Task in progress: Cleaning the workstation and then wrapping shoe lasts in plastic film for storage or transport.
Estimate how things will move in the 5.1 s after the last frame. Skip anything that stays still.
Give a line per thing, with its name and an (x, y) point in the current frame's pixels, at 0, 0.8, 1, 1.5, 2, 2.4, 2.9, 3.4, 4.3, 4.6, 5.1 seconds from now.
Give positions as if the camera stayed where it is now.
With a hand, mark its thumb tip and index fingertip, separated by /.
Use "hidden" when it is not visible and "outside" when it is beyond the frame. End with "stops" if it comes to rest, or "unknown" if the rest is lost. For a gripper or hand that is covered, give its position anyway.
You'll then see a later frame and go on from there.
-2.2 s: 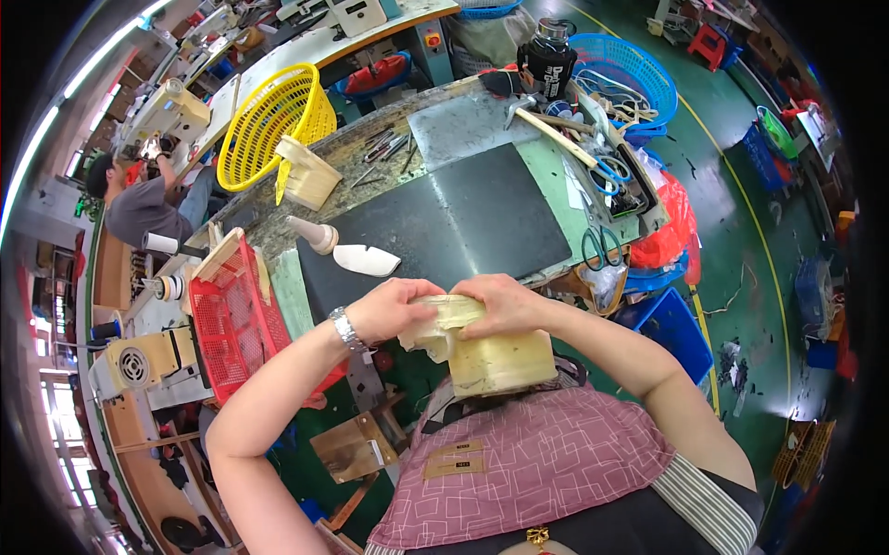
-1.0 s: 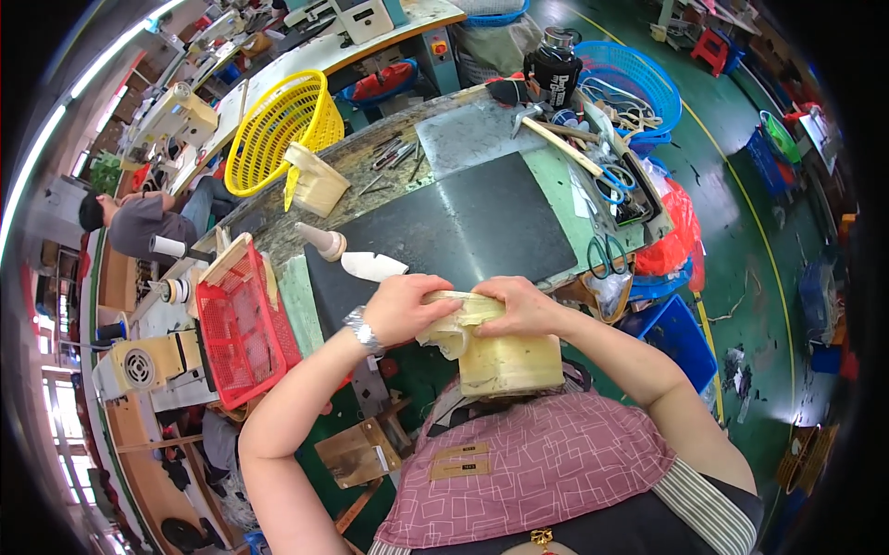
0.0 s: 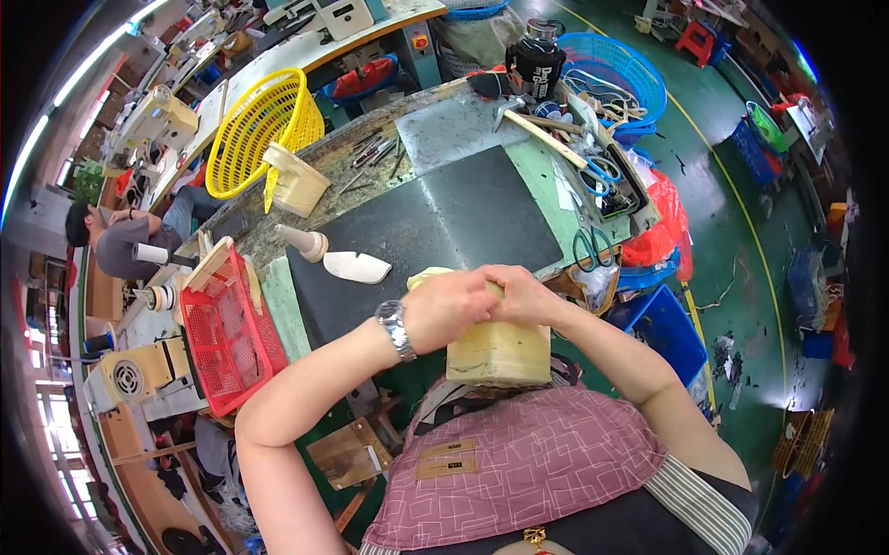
pale yellow plastic glue pot: (496, 344) (467, 282) (459, 275) (453, 278) (446, 276) (446, 274) (444, 273) (444, 278) (443, 281) (451, 318) (456, 344)
left hand: (479, 306)/(484, 298) (446, 270)/(436, 272) (441, 257)/(415, 251) (441, 265)/(429, 259) (431, 262)/(421, 257) (431, 268)/(423, 262) (432, 260)/(424, 256) (427, 263)/(416, 258) (423, 269)/(408, 261) (421, 266)/(438, 236) (437, 289)/(441, 271)
right hand: (476, 316)/(472, 285) (480, 278)/(486, 251) (469, 275)/(478, 250) (470, 286)/(479, 261) (462, 283)/(470, 258) (459, 283)/(465, 257) (455, 281)/(463, 259) (458, 284)/(465, 259) (458, 283)/(464, 259) (450, 277)/(441, 257) (445, 294)/(427, 273)

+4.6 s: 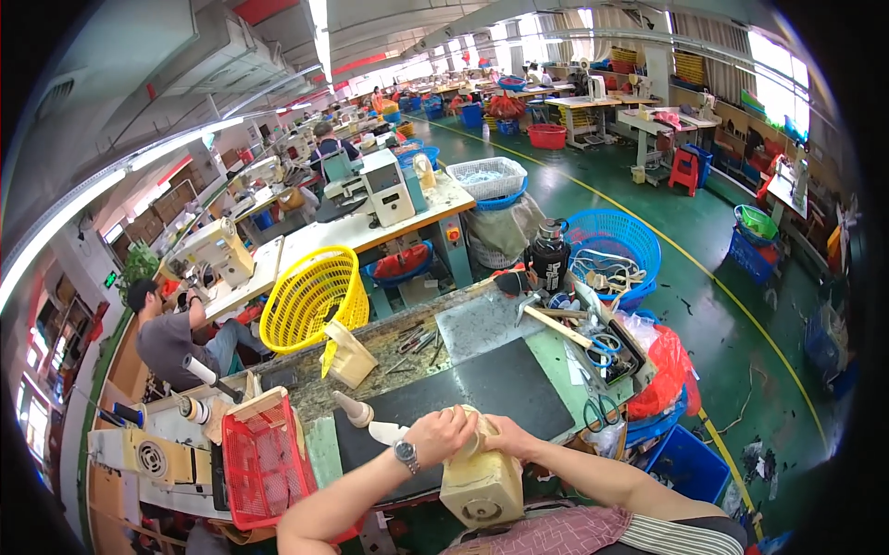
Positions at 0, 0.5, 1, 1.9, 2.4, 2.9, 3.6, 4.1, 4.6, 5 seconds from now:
pale yellow plastic glue pot: (479, 475) (484, 492) (481, 499) (491, 497) (490, 497) (484, 501) (488, 499) (488, 500) (482, 503) (490, 501)
left hand: (457, 436)/(472, 413) (470, 451)/(475, 438) (459, 453)/(460, 446) (461, 451)/(474, 437) (456, 441)/(467, 431) (450, 446)/(454, 433) (449, 455)/(459, 436) (441, 450)/(444, 439) (436, 450)/(439, 437) (446, 454)/(453, 435)
right hand: (480, 445)/(472, 430) (476, 456)/(462, 441) (472, 462)/(456, 451) (483, 462)/(468, 446) (487, 462)/(471, 446) (473, 468)/(457, 447) (483, 467)/(471, 451) (483, 474)/(465, 452) (472, 474)/(457, 457) (485, 471)/(475, 457)

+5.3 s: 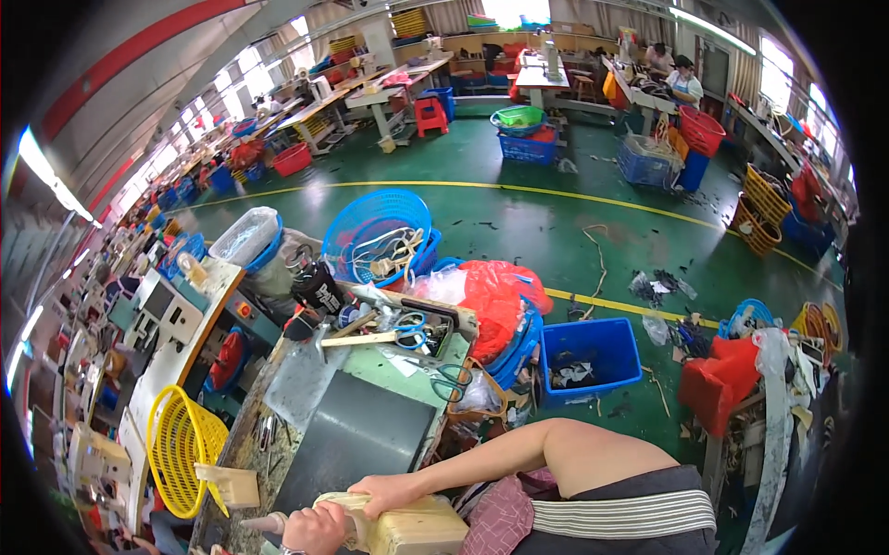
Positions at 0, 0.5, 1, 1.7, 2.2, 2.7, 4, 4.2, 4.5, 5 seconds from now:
pale yellow plastic glue pot: (406, 529) (411, 524) (412, 530) outside outside outside (384, 540) (377, 525) (395, 527) (353, 467)
left hand: (338, 528)/(322, 509) (340, 526)/(327, 495) (337, 515)/(332, 498) outside/(313, 538) outside/(307, 544) (327, 554)/(304, 531) (324, 533)/(308, 517) (321, 518)/(304, 500) (347, 517)/(333, 501) (319, 462)/(312, 449)
right hand: (372, 517)/(359, 510) (379, 511)/(366, 502) (385, 510)/(366, 497) (364, 542)/(349, 534) (363, 543)/(348, 533) (372, 534)/(352, 524) (371, 520)/(354, 503) (369, 513)/(352, 493) (384, 516)/(375, 497) (364, 464)/(357, 444)

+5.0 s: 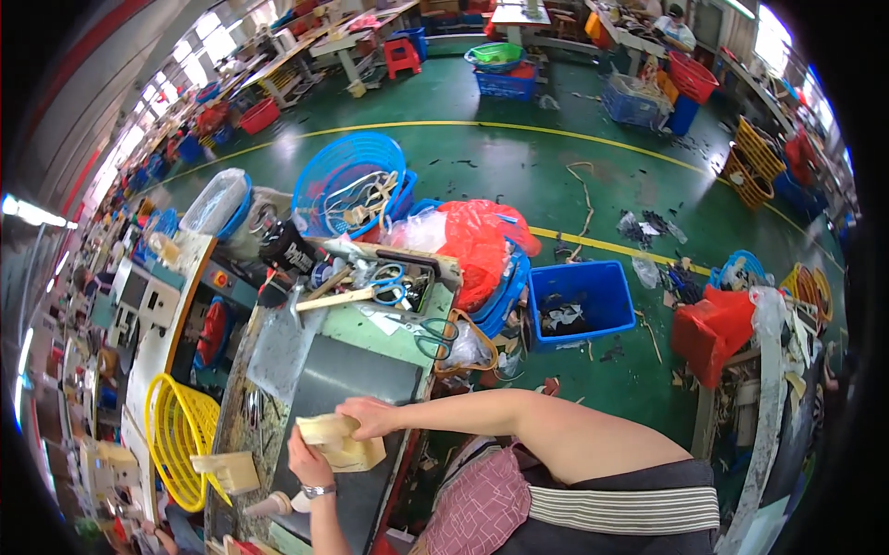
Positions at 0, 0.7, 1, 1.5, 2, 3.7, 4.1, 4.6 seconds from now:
pale yellow plastic glue pot: (342, 443) (343, 444) (341, 440) (341, 440) (341, 441) (358, 434) stops
left hand: (306, 443)/(297, 429) (310, 441)/(304, 432) (309, 434)/(301, 423) (313, 430)/(305, 418) (317, 430)/(306, 416) (327, 432)/(329, 433) (346, 431)/(351, 439) (346, 430)/(354, 441)
right hand: (353, 438)/(342, 417) (353, 440)/(346, 421) (352, 441)/(347, 421) (352, 441)/(346, 420) (355, 442)/(347, 421) (371, 429)/(366, 411) stops

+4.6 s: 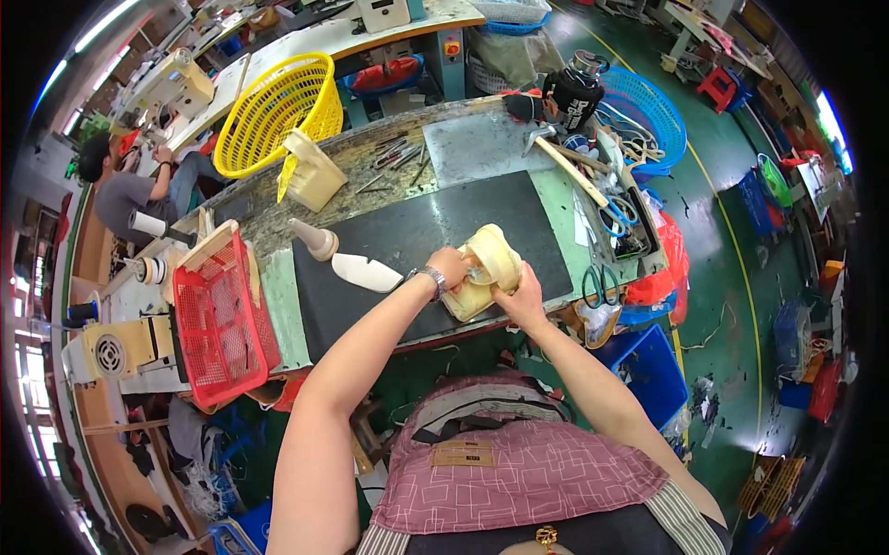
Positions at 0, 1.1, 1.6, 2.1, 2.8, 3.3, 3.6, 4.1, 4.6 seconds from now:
left hand: (473, 262)/(464, 276) (465, 260)/(461, 265) (457, 265)/(461, 268) (455, 264)/(448, 275) (476, 282)/(458, 287) (475, 267)/(473, 279) (478, 262)/(466, 274) (480, 270)/(475, 274) (487, 278)/(482, 265)

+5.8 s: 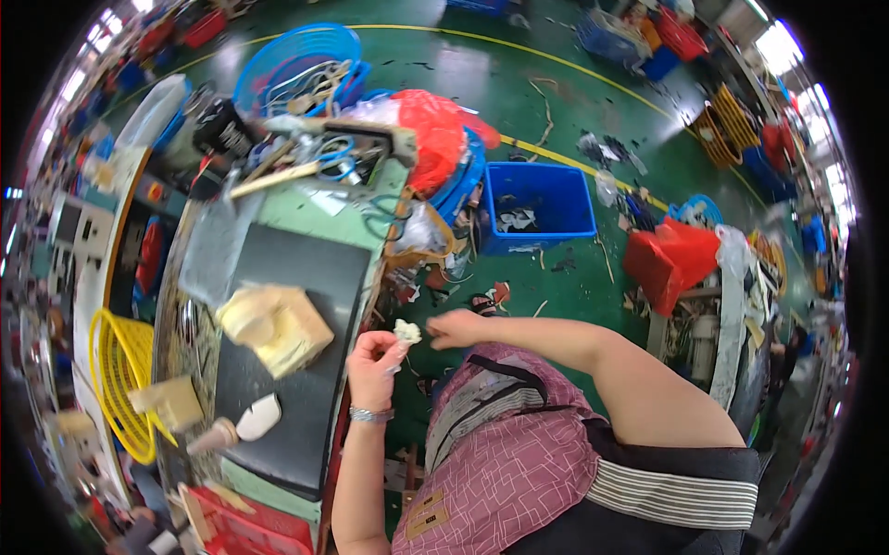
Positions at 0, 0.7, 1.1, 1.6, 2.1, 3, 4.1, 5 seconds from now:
clear plastic bag: (420, 232) (420, 232) (420, 232) (440, 218) (486, 200) (438, 266) (415, 289) (324, 358)
left hand: (402, 343)/(393, 340) (571, 189)/(558, 179) (485, 219)/(474, 213) (438, 266)/(428, 265) (444, 259)/(430, 251) (471, 311)/(463, 305) (398, 302)/(400, 296) (360, 370)/(319, 351)
right hand: (433, 345)/(436, 331) (576, 300)/(580, 299) (485, 239)/(483, 233) (471, 185)/(467, 190) (502, 161)/(491, 167) (436, 263)/(429, 260) (413, 216)/(394, 234) (321, 308)/(323, 319)

